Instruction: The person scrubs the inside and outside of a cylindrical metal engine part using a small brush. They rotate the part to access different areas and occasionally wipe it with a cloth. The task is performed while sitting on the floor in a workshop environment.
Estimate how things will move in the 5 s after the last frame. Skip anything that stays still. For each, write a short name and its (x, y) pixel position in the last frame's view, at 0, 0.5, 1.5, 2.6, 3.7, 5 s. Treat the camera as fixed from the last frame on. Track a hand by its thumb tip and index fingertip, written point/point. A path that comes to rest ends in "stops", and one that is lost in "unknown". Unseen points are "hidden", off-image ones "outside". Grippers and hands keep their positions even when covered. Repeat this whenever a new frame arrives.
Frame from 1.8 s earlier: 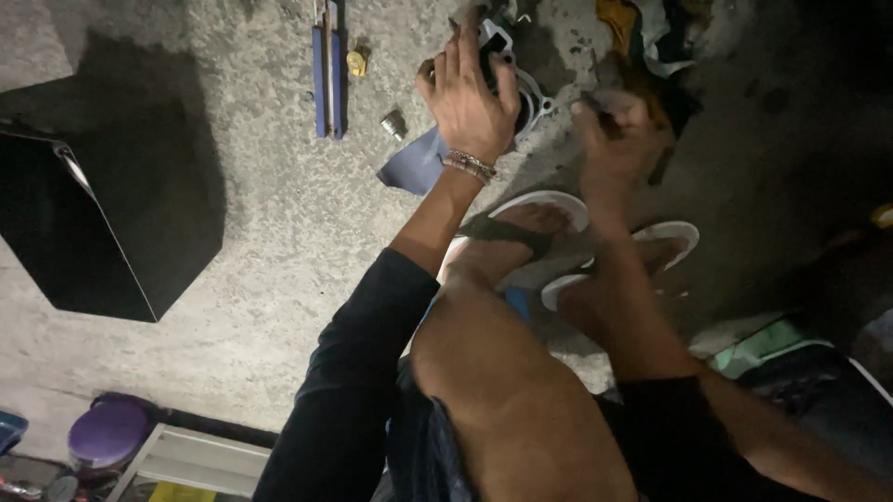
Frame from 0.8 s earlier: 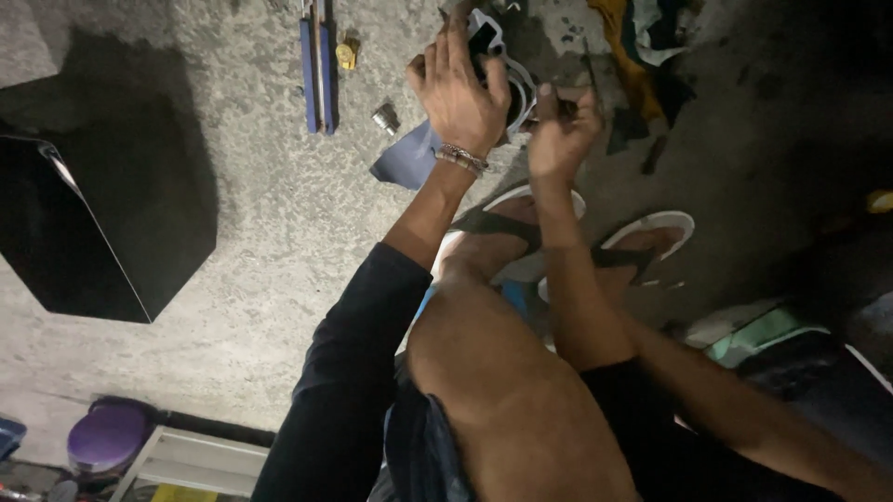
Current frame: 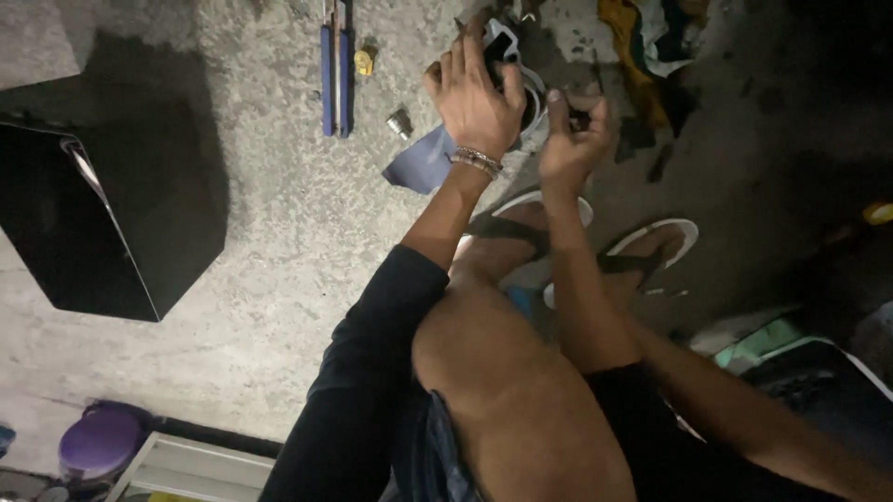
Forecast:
small dark brush: (575, 117) (608, 95) (573, 118) (569, 109) (562, 118) (574, 111)
right hand: (558, 98)/(564, 106) (601, 90)/(598, 90) (557, 92)/(569, 99) (560, 113)/(562, 94) (564, 113)/(561, 111) (559, 107)/(566, 93)

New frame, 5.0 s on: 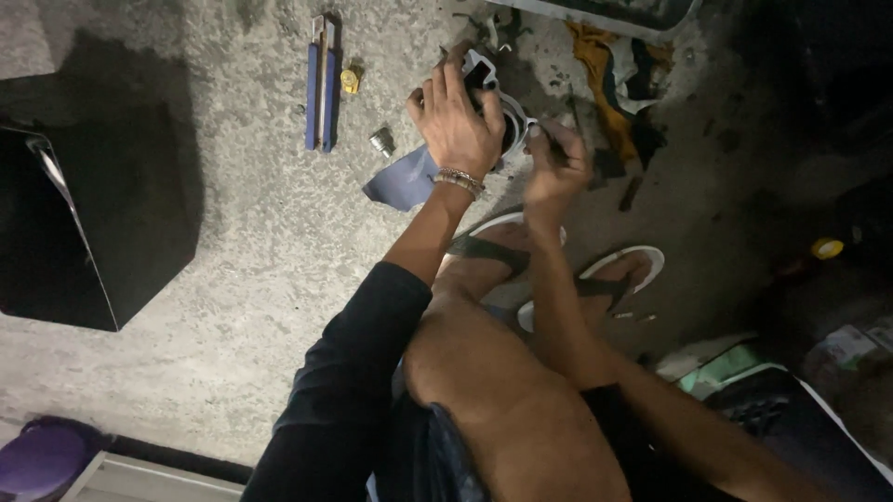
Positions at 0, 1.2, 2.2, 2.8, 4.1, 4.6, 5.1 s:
small dark brush: (550, 142) (548, 148) (554, 120) (564, 131) (561, 129) (554, 128) (552, 125)

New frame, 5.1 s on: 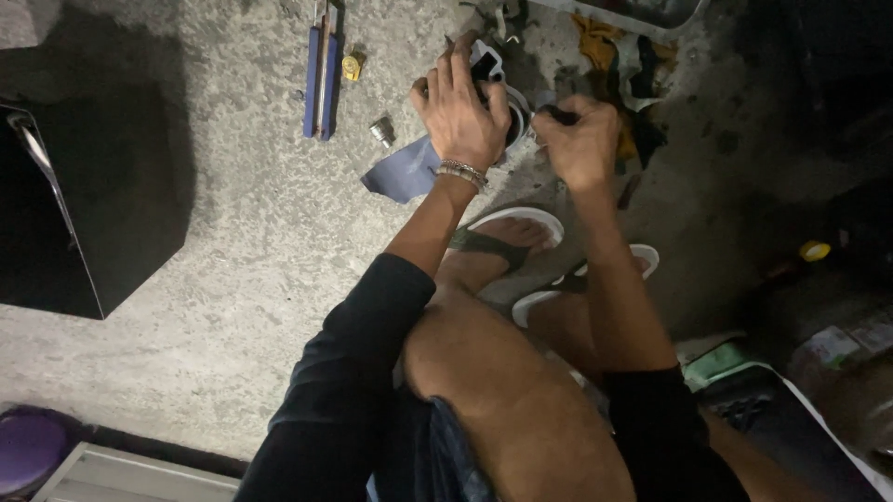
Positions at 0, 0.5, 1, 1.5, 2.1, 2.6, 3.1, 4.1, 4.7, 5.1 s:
metal engine cylinder block: (494, 106) (493, 106) (495, 109) (495, 105) (493, 102) (494, 100) (508, 69) (493, 94) stops
small dark brush: (558, 114) (558, 115) (572, 129) (562, 110) (558, 107) (558, 110) (571, 80) (556, 117) (555, 119) (560, 128)
left hand: (493, 86)/(469, 35) (491, 85)/(471, 33) (492, 84)/(468, 33) (488, 80)/(469, 28) (488, 82)/(466, 31) (491, 78)/(463, 28) (507, 53)/(472, 8) (486, 66)/(470, 9) stops
right hand: (543, 121)/(548, 118) (544, 120)/(552, 114) (558, 125)/(554, 111) (545, 117)/(547, 117) (541, 112)/(549, 123) (541, 113)/(551, 116) (554, 86)/(562, 94) (536, 109)/(543, 116) (538, 112)/(542, 117) (548, 118)/(553, 119)

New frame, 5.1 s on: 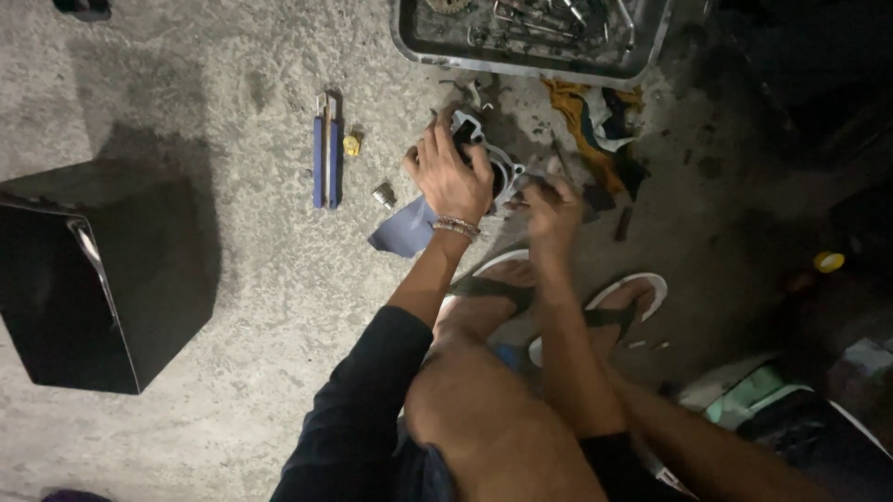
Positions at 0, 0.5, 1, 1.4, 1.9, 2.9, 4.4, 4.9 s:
small dark brush: (543, 187) (536, 193) (527, 205) (530, 213) (560, 189) (527, 181) (527, 181) (506, 208)
right hand: (530, 180)/(536, 180) (517, 181)/(529, 180) (513, 207)/(521, 205) (518, 195)/(528, 195) (547, 196)/(553, 173) (527, 195)/(518, 173) (522, 197)/(512, 179) (511, 233)/(502, 203)

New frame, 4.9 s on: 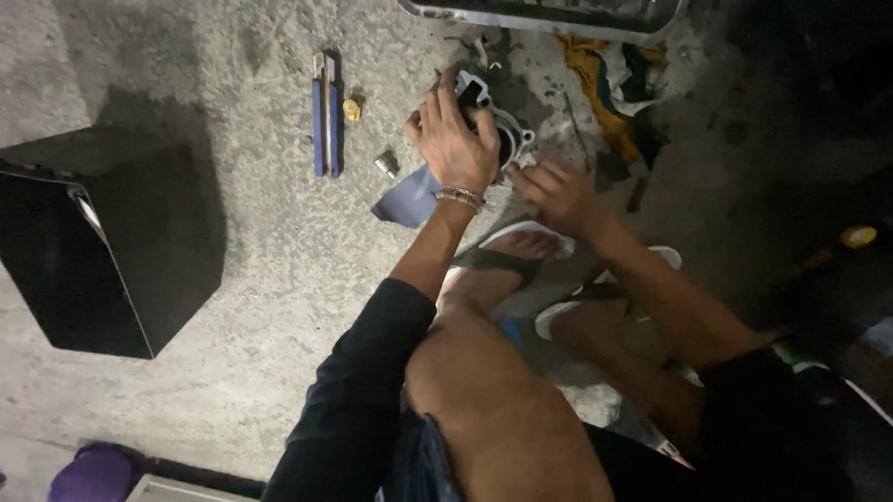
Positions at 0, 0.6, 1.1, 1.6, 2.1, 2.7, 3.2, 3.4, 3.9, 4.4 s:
metal engine cylinder block: (487, 131) (487, 134) (489, 134) (492, 121) (504, 123) (508, 123) (512, 119) (514, 120) (511, 126) (508, 128)
small dark brush: (519, 173) (581, 119) (574, 180) (597, 165) (595, 142) (562, 85) (560, 82) (562, 80) (562, 90) (603, 81)
left hand: (477, 111)/(455, 65) (476, 113)/(455, 68) (475, 182)/(500, 86) (505, 168)/(508, 86) (530, 154)/(494, 74) (539, 148)/(441, 74) (537, 153)/(445, 73) stops
right hand: (524, 200)/(515, 167) (583, 123)/(579, 108) (561, 180)/(564, 169) (583, 160)/(587, 161) (575, 137)/(588, 120) (535, 82)/(552, 76) (533, 79)/(555, 78) (533, 78)/(557, 78) (534, 78)/(556, 78) (581, 81)/(592, 68)

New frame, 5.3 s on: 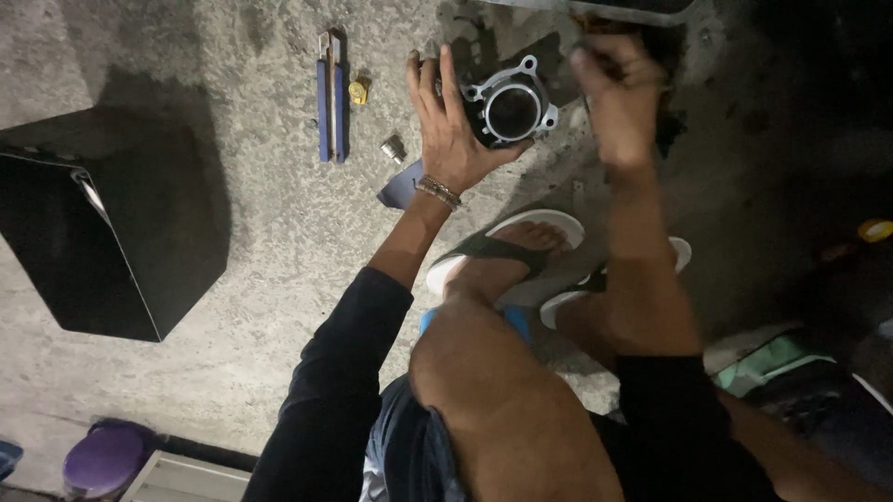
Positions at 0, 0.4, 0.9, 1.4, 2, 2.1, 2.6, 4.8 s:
small dark brush: (600, 63) (575, 64) (565, 79) (569, 84) (549, 52) (600, 36) (565, 82) hidden
right hand: (572, 64)/(581, 40) (549, 60)/(549, 55) (536, 72)/(555, 71) (532, 70)/(556, 73) (527, 49)/(551, 50) (575, 24)/(589, 23) (534, 71)/(561, 68) (534, 62)/(555, 1)

